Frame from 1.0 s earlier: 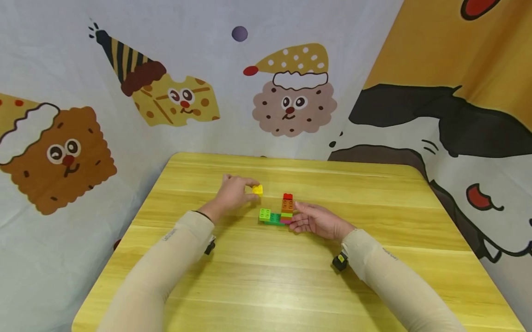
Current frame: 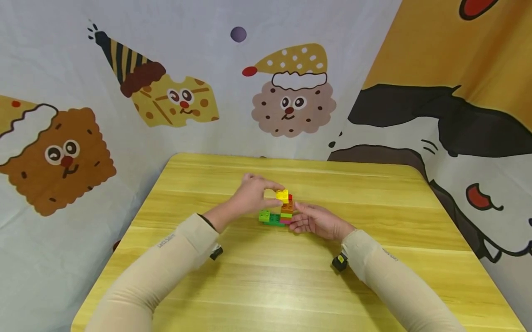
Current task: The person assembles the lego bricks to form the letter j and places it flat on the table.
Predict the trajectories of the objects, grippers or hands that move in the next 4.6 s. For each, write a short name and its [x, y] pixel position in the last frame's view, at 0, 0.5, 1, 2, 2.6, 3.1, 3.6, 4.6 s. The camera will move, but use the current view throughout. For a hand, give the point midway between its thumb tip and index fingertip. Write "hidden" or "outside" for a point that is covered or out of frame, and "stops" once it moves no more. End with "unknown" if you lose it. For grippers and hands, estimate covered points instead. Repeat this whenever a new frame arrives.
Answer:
left hand: [285, 197] [290, 201] [291, 203] [292, 206] [289, 205] stops

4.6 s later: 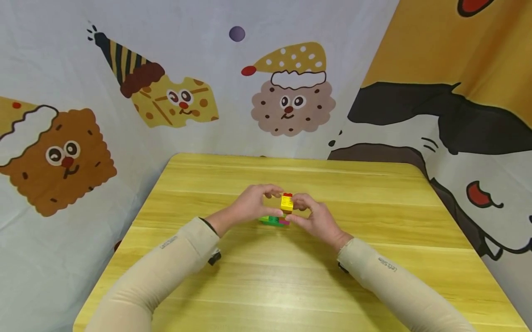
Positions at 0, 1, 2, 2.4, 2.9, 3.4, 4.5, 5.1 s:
multicolored lego assembly: [280, 219] [281, 218] [281, 224] [281, 229] [276, 231] stops
left hand: [285, 203] [262, 214] [268, 227] [267, 234] [263, 237] [262, 235] [242, 202] [242, 203]
right hand: [291, 211] [292, 207] [292, 201] [290, 207] [288, 210] [289, 212] [313, 189] [298, 191]

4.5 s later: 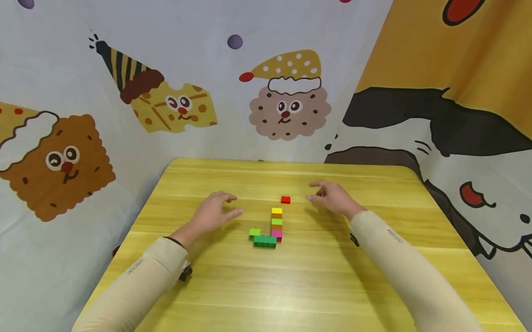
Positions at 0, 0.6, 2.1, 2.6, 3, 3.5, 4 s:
red lego brick: [285, 199] [285, 199] [284, 199] [281, 199] [277, 200] stops
right hand: [310, 192] [296, 193] [288, 198] [284, 200] [279, 202] stops

